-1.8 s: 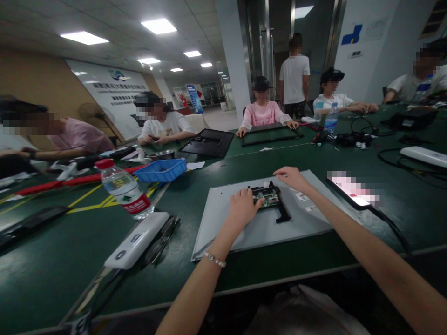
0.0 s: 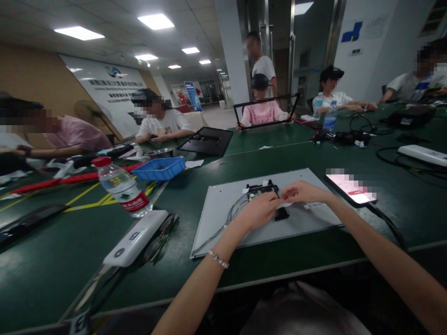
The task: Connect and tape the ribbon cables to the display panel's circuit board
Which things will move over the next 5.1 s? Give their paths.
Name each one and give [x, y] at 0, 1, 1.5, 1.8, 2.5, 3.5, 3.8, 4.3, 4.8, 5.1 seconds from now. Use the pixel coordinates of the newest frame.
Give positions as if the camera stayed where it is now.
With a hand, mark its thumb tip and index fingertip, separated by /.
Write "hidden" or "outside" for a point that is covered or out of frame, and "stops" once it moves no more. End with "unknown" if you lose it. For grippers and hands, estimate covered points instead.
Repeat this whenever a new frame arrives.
white flat ribbon cable: [288, 202] [287, 203] [293, 187] [291, 186] [291, 186] [287, 188] [287, 188] [285, 189] stops
left hand: [275, 207]/[286, 203] [277, 210]/[285, 205] [240, 187]/[242, 186] [248, 191]/[246, 191] [238, 188]/[239, 191] [237, 191]/[238, 193] [226, 190]/[230, 187] [241, 196]/[239, 194] [238, 193]/[238, 196] [244, 193]/[244, 195]
right hand: [288, 202]/[281, 201] [292, 201]/[289, 202] [302, 182]/[301, 179] [283, 182]/[278, 177] [265, 184]/[265, 187] [284, 176]/[281, 174] [281, 179]/[279, 177] [280, 182]/[278, 180] [281, 181]/[278, 180] [283, 185]/[279, 182]

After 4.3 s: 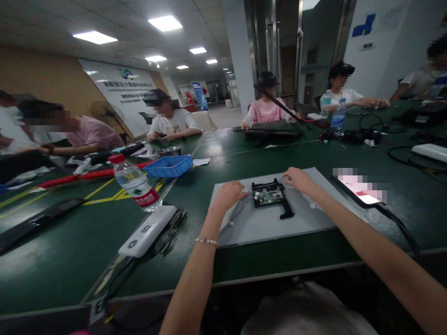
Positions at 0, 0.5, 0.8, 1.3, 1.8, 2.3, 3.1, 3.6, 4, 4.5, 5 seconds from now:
grey wire bundle: [234, 214] [234, 215] [235, 217] [215, 236] stops
left hand: [246, 193]/[244, 191] [244, 190]/[243, 193] [249, 190]/[249, 193] [265, 192]/[257, 195] [270, 198]/[258, 191] [269, 198]/[258, 190] [269, 198]/[258, 191] [269, 198]/[258, 192] [268, 198]/[259, 191] [269, 198]/[258, 189] [268, 197]/[258, 194]
right hand: [286, 180]/[283, 179] [287, 179]/[284, 178] [288, 183]/[284, 180] [288, 183]/[284, 180] [287, 182]/[287, 179] [290, 179]/[287, 178] [285, 175]/[282, 176] [261, 182]/[260, 183] [261, 186]/[258, 186] [260, 183]/[260, 186] [264, 183]/[260, 184]

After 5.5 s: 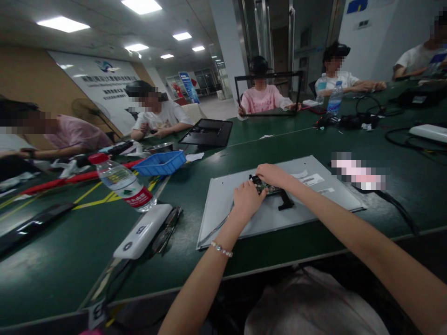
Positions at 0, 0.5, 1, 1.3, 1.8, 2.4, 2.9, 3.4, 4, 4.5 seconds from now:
white flat ribbon cable: [300, 174] [300, 174] [300, 174] [296, 173] [293, 171] [296, 190] [296, 191] [295, 191] [286, 188] [284, 191]
grey wire bundle: [213, 231] [213, 231] [213, 231] [213, 231] [213, 231] [213, 231] [213, 231] [213, 231] [213, 231] [234, 206]
left hand: [266, 189]/[253, 187] [265, 189]/[251, 187] [265, 189]/[251, 181] [266, 188]/[262, 175] [266, 183]/[267, 175] [280, 197]/[291, 193] [281, 199]/[293, 196] [280, 199]/[293, 196] [261, 181]/[266, 174] [245, 175]/[246, 176]
right hand: [259, 175]/[258, 178] [259, 175]/[257, 177] [283, 164]/[279, 164] [304, 168]/[307, 167] [299, 168]/[294, 168] [293, 192]/[286, 191] [292, 190]/[285, 191] [295, 192]/[290, 190] [290, 181]/[287, 182] [292, 185]/[286, 185]

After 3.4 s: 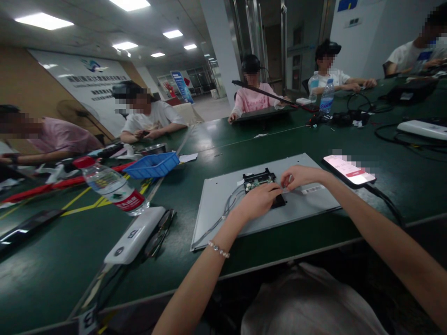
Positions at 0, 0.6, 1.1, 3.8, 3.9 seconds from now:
white flat ribbon cable: [286, 190] [279, 187] [277, 189] [290, 174] [290, 174]
left hand: [273, 198]/[286, 194] [254, 181]/[260, 173] [239, 176]/[240, 177] [240, 180]/[240, 184] [241, 181]/[240, 184]
right hand: [288, 191]/[283, 189] [283, 180]/[280, 181] [285, 184]/[279, 184] unknown

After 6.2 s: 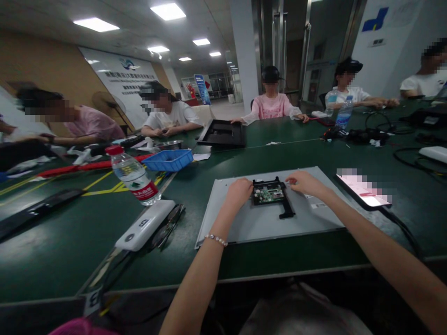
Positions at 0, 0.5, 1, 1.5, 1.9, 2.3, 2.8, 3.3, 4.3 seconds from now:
white flat ribbon cable: [292, 186] [291, 186] [291, 185] [292, 184] [294, 183] [298, 182] hidden hidden [318, 189]
grey wire bundle: [236, 212] [236, 213] [211, 235] stops
left hand: [252, 186]/[252, 189] [251, 184]/[251, 189] [258, 191]/[258, 190] [259, 191]/[258, 187] [259, 191]/[258, 186] [258, 189]/[258, 181] [249, 186]/[252, 182] stops
right hand: [292, 186]/[286, 183] [291, 185]/[286, 183] [289, 185]/[285, 182] [291, 181]/[288, 182] [292, 177]/[286, 176] [293, 176]/[290, 177] [275, 177]/[270, 174] [265, 177]/[260, 178] [273, 179]/[271, 182]

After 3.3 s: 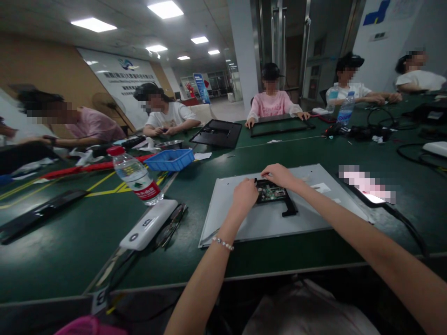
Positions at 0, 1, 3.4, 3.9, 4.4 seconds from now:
white flat ribbon cable: hidden [320, 186] [295, 182] [295, 182] [304, 178]
right hand: [267, 175]/[262, 177] [275, 177]/[273, 180] [303, 183]/[299, 185] [303, 182]/[298, 184] [299, 178]/[294, 178]

